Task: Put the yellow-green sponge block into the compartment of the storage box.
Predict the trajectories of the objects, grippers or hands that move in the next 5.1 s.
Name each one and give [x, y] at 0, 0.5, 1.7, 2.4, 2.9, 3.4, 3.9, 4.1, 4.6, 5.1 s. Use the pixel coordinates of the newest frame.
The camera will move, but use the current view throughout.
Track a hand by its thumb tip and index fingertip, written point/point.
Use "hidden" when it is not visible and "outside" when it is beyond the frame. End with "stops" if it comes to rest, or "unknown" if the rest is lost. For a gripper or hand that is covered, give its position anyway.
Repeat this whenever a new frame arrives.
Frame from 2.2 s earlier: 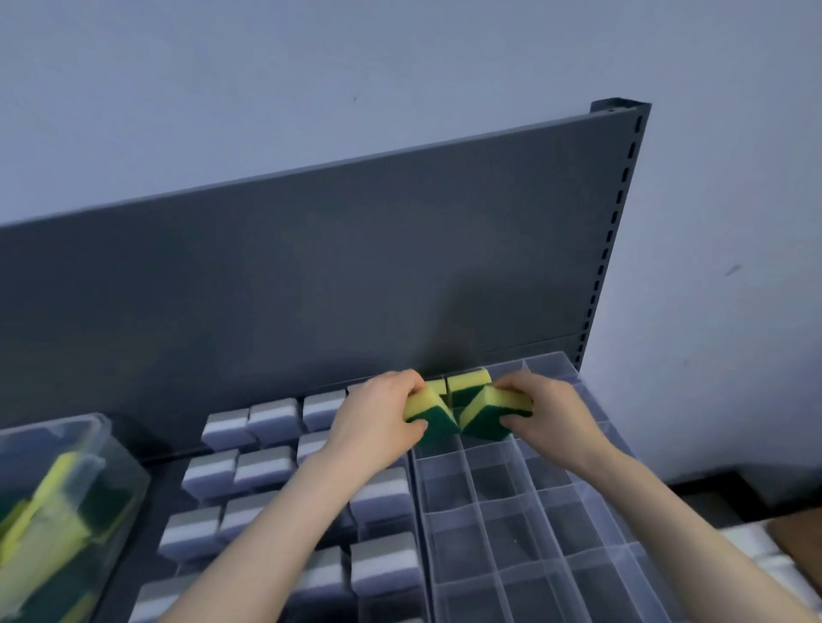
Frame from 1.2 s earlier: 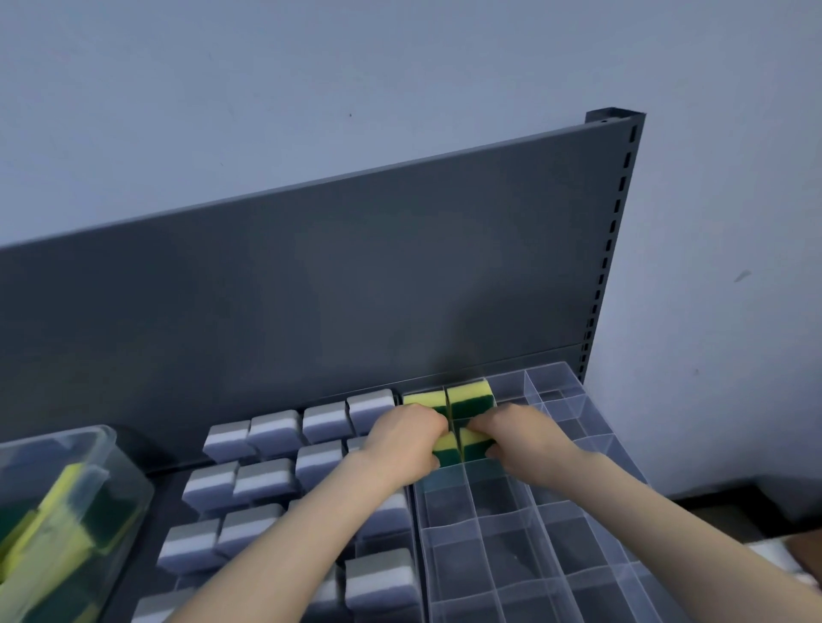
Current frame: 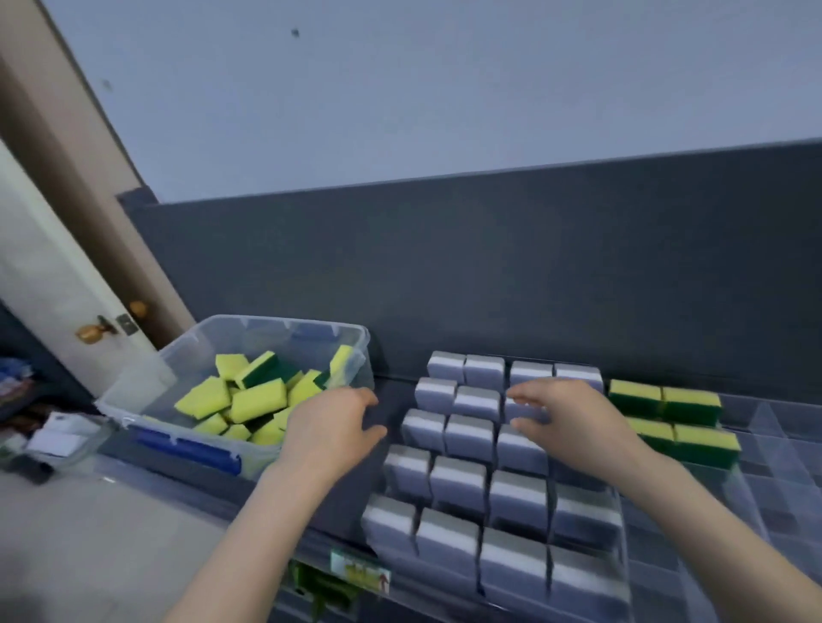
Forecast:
yellow-green sponge: [259, 370] [259, 370] [259, 370] [254, 367] [229, 338] [216, 313] [232, 336] [249, 346] [310, 421] [389, 541]
yellow-green sponge: [258, 401] [258, 401] [258, 401] [257, 395] [264, 346] [239, 326] [245, 363] [264, 394] [346, 528] outside
left hand: [389, 418]/[380, 390] [170, 430]/[176, 402] [219, 361]/[223, 349] [258, 363]/[258, 353] [229, 332]/[238, 321] [221, 313]/[223, 298] [240, 340]/[242, 320] [257, 354]/[259, 331] [321, 430]/[329, 398] [404, 550]/[417, 512]
right hand: [513, 414]/[505, 391] [304, 419]/[305, 397] [254, 389]/[248, 373] [276, 393]/[264, 384] [267, 359]/[276, 340] [247, 334]/[257, 312] [254, 376]/[259, 358] [272, 408]/[282, 390] [360, 557]/[376, 529] outside

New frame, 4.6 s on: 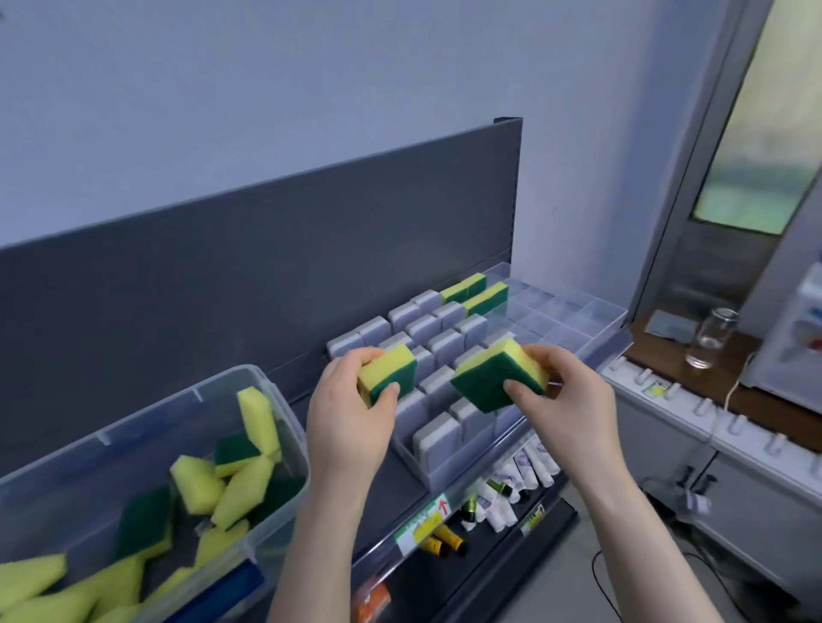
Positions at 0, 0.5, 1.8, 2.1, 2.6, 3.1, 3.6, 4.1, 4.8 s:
yellow-green sponge: [388, 374] [509, 360] [496, 265] [500, 273] [504, 301] [504, 313] stops
yellow-green sponge: [497, 374] [615, 358] [541, 260] [533, 267] [526, 290] [520, 300] stops
left hand: [392, 381]/[383, 351] [516, 368]/[510, 339] [494, 272]/[496, 248] [503, 275]/[496, 261] [503, 300]/[494, 285] [510, 311]/[495, 311] [508, 314]/[494, 315] [502, 284]/[485, 273] [425, 393]/[397, 399]
right hand: [510, 384]/[514, 352] [626, 371]/[633, 338] [546, 267]/[544, 245] [538, 273]/[532, 252] [532, 289]/[517, 277] [522, 295]/[505, 290] [527, 302]/[515, 307] [520, 283]/[497, 269] [461, 326]/[436, 323]

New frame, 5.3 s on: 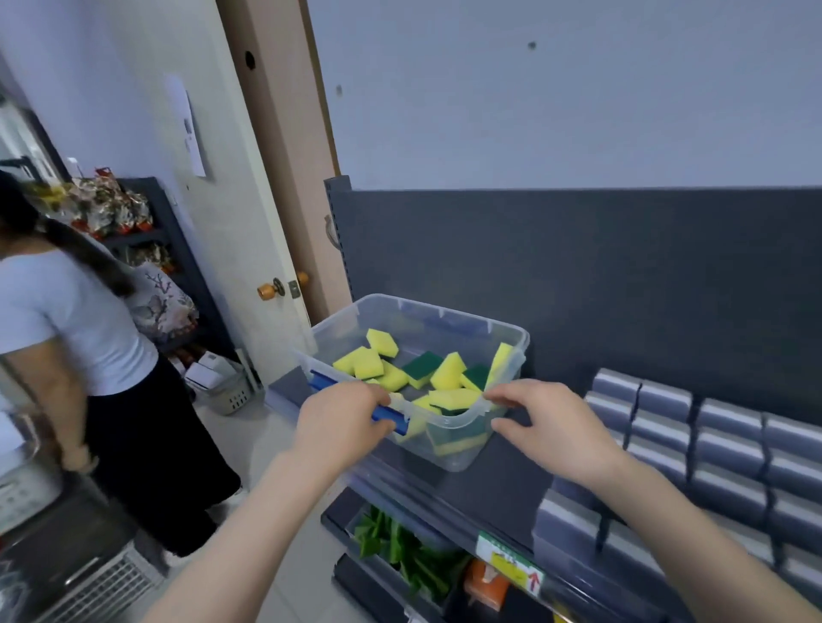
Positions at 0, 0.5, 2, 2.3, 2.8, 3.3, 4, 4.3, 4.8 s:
yellow-green sponge: [381, 342] [381, 342] [407, 331] [408, 329] [405, 323] [437, 324] [580, 453] [675, 565] outside
yellow-green sponge: [423, 367] [423, 367] [423, 367] [419, 373] [409, 346] [447, 344] [676, 604] outside outside
left hand: [393, 414]/[392, 396] [372, 363]/[374, 348] [388, 322]/[396, 316] [392, 321]/[396, 317] [391, 313]/[401, 301] [422, 319]/[433, 301] [568, 457]/[595, 420] [670, 576]/[708, 534] outside
right hand: [494, 415]/[478, 387] [439, 386]/[434, 364] [419, 358]/[426, 350] [414, 377]/[434, 352] [413, 344]/[426, 331] [446, 350]/[467, 331] outside/[756, 620] outside outside

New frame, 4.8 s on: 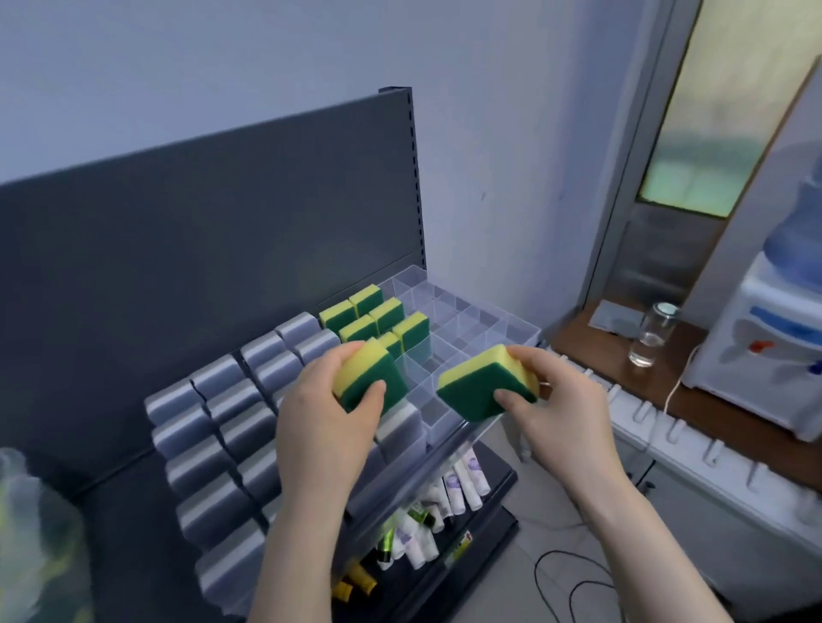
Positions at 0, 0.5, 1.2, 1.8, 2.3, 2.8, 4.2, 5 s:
yellow-green sponge: [370, 376] [367, 332] [402, 328] [414, 363] [414, 370] stops
yellow-green sponge: [487, 383] [456, 322] [443, 322] [440, 340] [434, 354] stops
left hand: [378, 377]/[365, 339] [368, 329]/[353, 296] [405, 326]/[394, 307] [409, 362]/[406, 341] [412, 375]/[406, 355] [427, 361]/[412, 339] outside outside
right hand: [499, 394]/[502, 347] [469, 326]/[462, 296] [455, 325]/[443, 303] [447, 331]/[421, 324] [447, 342]/[424, 348] [441, 342]/[415, 330] [171, 498]/[151, 474] outside

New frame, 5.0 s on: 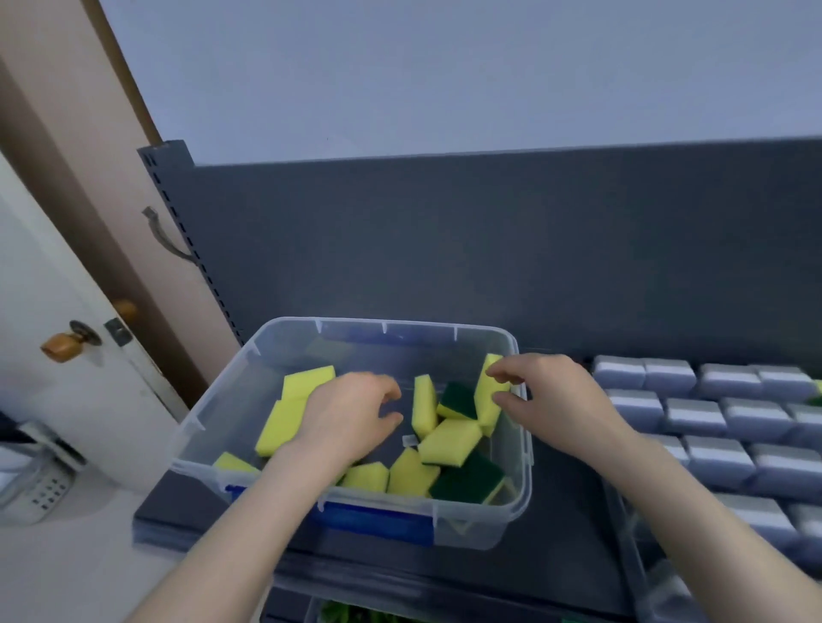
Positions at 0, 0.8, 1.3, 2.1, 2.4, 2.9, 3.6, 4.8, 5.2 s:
yellow-green sponge: [424, 405] [424, 405] [424, 411] [369, 345] [381, 351] [471, 402] outside outside outside
yellow-green sponge: [489, 392] [485, 403] [483, 412] [456, 379] [486, 406] [602, 505] outside outside outside
left hand: [400, 403]/[400, 383] [397, 365]/[435, 364] [417, 379]/[450, 383] [371, 343]/[370, 323] [389, 353]/[381, 327] [480, 405]/[478, 371] outside outside outside
right hand: [495, 388]/[484, 366] [485, 383]/[474, 375] [494, 388]/[483, 383] [454, 373]/[466, 343] [485, 411]/[510, 377] [608, 515]/[656, 477] outside outside outside

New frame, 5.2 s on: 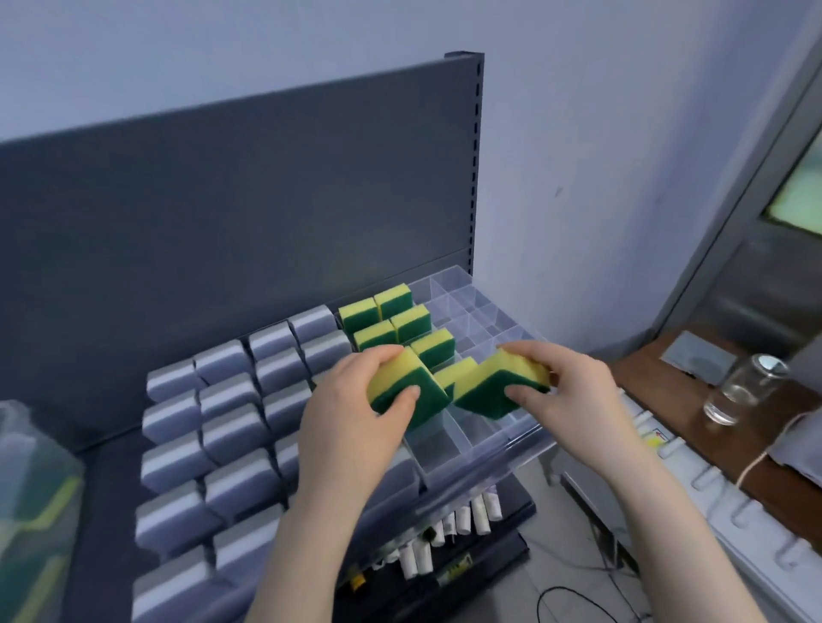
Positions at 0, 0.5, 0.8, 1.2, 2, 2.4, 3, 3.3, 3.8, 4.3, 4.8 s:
yellow-green sponge: [408, 388] [429, 405] [442, 426] [451, 435] [449, 441] [449, 441] [449, 441] hidden hidden hidden hidden
yellow-green sponge: [500, 383] [499, 391] [496, 407] [485, 421] [485, 424] [485, 424] [485, 424] hidden hidden hidden hidden
left hand: [414, 384]/[405, 341] [436, 403]/[425, 365] [449, 420]/[440, 382] [450, 443]/[450, 406] [468, 421]/[450, 375] [351, 436]/[333, 410] outside/[22, 603] outside outside outside outside
right hand: [509, 389]/[499, 347] [507, 394]/[485, 361] [503, 406]/[477, 381] [501, 420]/[466, 407] [491, 402]/[466, 367] [427, 400]/[400, 370] [211, 519]/[181, 489] outside outside outside outside

